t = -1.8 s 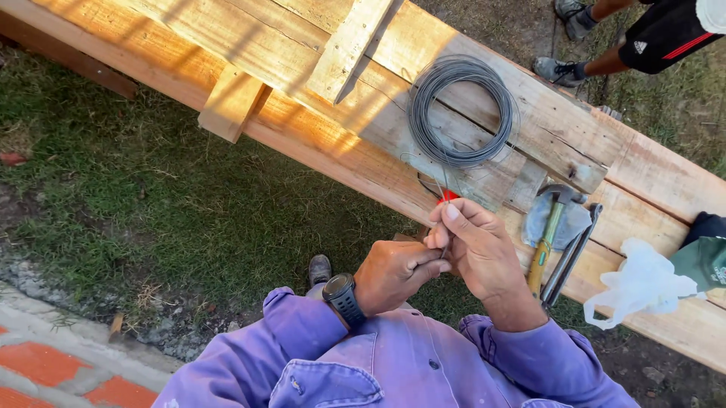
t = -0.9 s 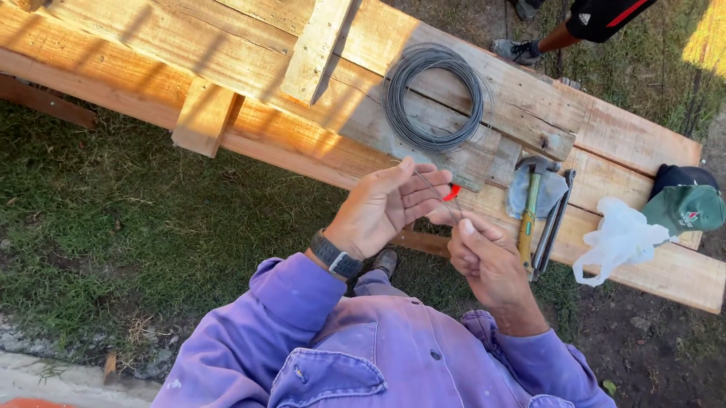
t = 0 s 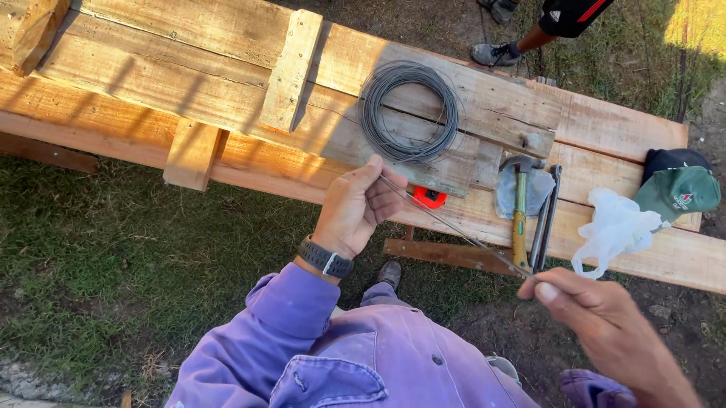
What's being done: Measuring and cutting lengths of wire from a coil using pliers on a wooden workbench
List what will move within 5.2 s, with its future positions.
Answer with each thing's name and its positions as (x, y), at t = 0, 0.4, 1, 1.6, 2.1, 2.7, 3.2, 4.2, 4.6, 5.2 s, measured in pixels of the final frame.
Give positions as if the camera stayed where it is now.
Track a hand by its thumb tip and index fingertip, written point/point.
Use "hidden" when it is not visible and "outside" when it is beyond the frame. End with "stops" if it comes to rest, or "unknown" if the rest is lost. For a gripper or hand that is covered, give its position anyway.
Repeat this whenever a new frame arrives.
length of thin gray wire: (454, 229) (506, 230) (494, 135) (535, 176) (529, 166) (461, 153) (371, 165) (300, 118) (296, 85) (240, 18)
left hand: (378, 162)/(390, 174) (479, 214)/(481, 217) (447, 164)/(454, 183) (501, 193)/(499, 222) (493, 184)/(488, 219) (440, 167)/(443, 192) (321, 81)/(345, 98) (110, 29)/(147, 31) (8, 2)/(57, 8) outside
right hand: (542, 292)/(521, 304) (557, 227)/(582, 242) (686, 141)/(697, 145) (607, 111)/(595, 100) (599, 68)/(592, 58) (548, 80)/(499, 74) (401, 185)/(410, 193) (398, 131)/(417, 143) (407, 110)/(428, 120) (379, 73)/(397, 90)

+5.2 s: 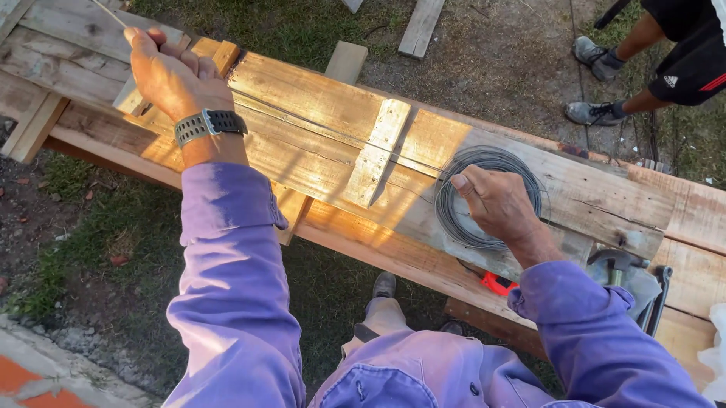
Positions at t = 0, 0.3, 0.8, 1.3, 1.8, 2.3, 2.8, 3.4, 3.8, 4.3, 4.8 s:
length of thin gray wire: (340, 135) (324, 136) (330, 153) (347, 159) (335, 155) (332, 168) (338, 194) (344, 196) (323, 181) (318, 204) (302, 211)
left hand: (135, 39)/(163, 43) (175, 82)/(190, 79) (235, 98)/(233, 108) (413, 175)/(407, 175) (404, 165)/(395, 171) (373, 176)/(365, 181) (415, 197)/(413, 206) (408, 197)/(398, 207) (340, 176)/(335, 195) (351, 205)/(341, 214) (343, 215)/(336, 222)
right hand: (458, 179)/(475, 194) (435, 175)/(433, 176) (433, 173)/(431, 174) (434, 175)/(442, 181) (442, 174)/(458, 184) (450, 182)/(470, 201) (434, 195)/(442, 184) (506, 207)/(498, 203) (603, 190)/(605, 193) (469, 172)/(467, 145) (410, 202)/(403, 211)

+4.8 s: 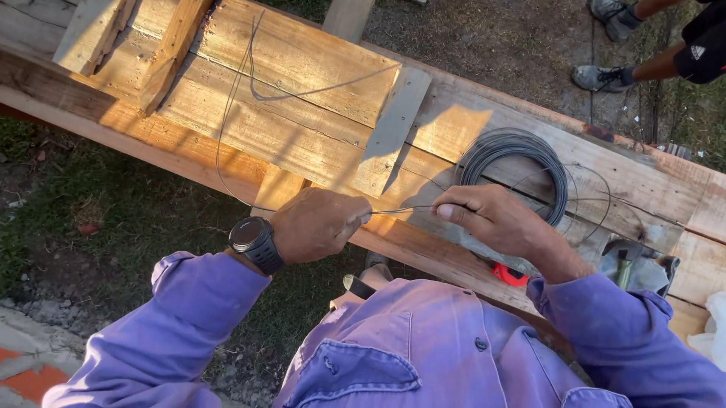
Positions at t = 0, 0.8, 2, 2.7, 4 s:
length of thin gray wire: (312, 213) (312, 213) (340, 212) (328, 225) (326, 219)
long-handled steel cutting pliers: (666, 275) (666, 275) (666, 275) (696, 317) (507, 249)
left hand: (360, 217)/(352, 226) (352, 218)/(355, 226) (412, 214)/(419, 211) (430, 201)/(436, 200) (439, 217)/(456, 211)
right hand: (441, 205)/(429, 214) (431, 219)/(429, 226) (634, 341)/(655, 345) (648, 342)/(647, 351) (499, 278)/(494, 240)

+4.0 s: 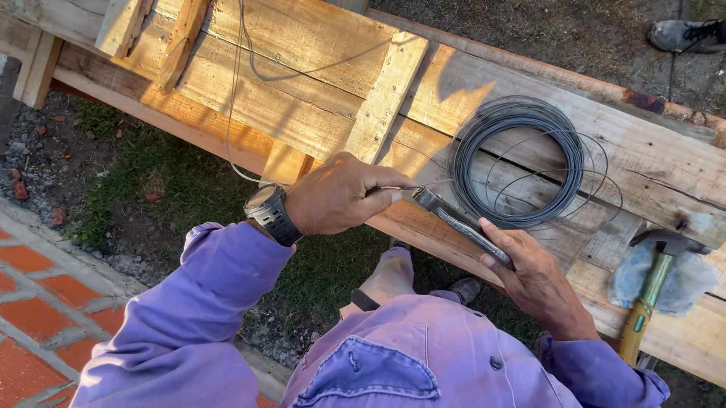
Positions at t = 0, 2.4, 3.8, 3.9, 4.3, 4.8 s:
length of thin gray wire: (278, 187) (320, 205) (332, 231) (332, 240) (318, 258) (344, 198)
long-handled steel cutting pliers: (465, 227) (461, 256) (715, 305) (722, 306) outside outside
left hand: (397, 190)/(418, 186) (440, 212)/(454, 206) (439, 224)/(446, 209) (441, 234)/(448, 217) (426, 247)/(445, 230) (399, 219)/(429, 203)
right hand: (483, 261)/(480, 221) (445, 327)/(451, 343) (687, 327)/(716, 325) (688, 305)/(706, 301) (603, 213)/(593, 210) outside

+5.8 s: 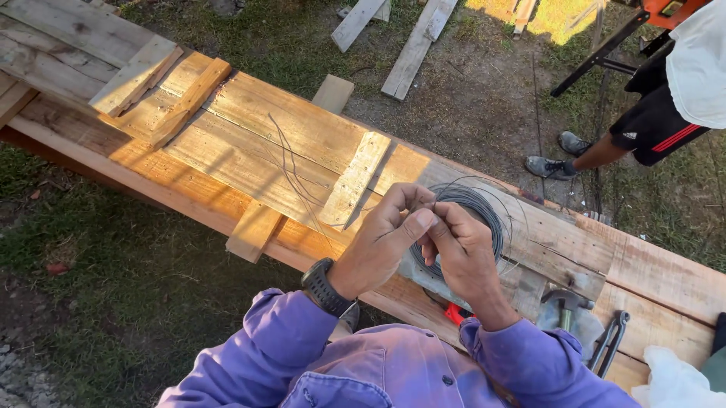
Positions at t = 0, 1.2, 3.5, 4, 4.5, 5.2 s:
length of thin gray wire: (363, 221) (345, 209) (418, 179) (455, 2) outside (478, 38)
left hand: (427, 213)/(437, 197) (405, 193)/(394, 208) outside unknown
right hand: (431, 216)/(421, 221) (441, 219)/(430, 213) (423, 236)/(402, 235) (422, 214)/(404, 214) (516, 12)/(454, 60) (470, 75)/(449, 106)

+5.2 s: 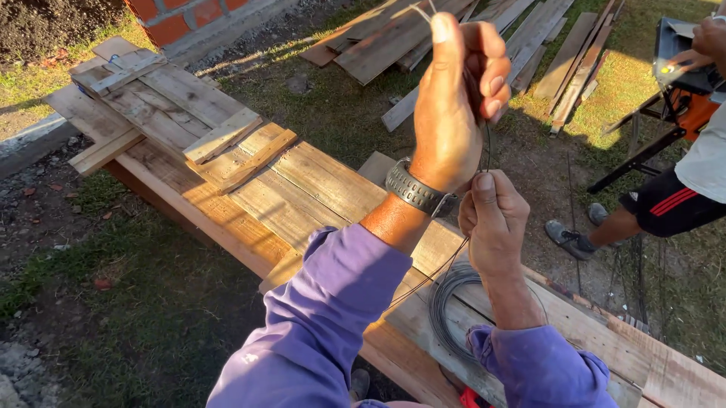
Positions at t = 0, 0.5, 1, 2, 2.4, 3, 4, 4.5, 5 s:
length of thin gray wire: (487, 153) (438, 170) (349, 189) (346, 296) (361, 278) (364, 271) (328, 313) (261, 312) (334, 327)
right hand: (483, 176)/(466, 197) (461, 232)/(451, 263) (479, 307)/(478, 340) (437, 314)/(429, 314) (475, 323)/(479, 304) (487, 299)/(474, 290) (472, 303)/(467, 300) (463, 357)/(459, 354) (465, 360)/(462, 359)

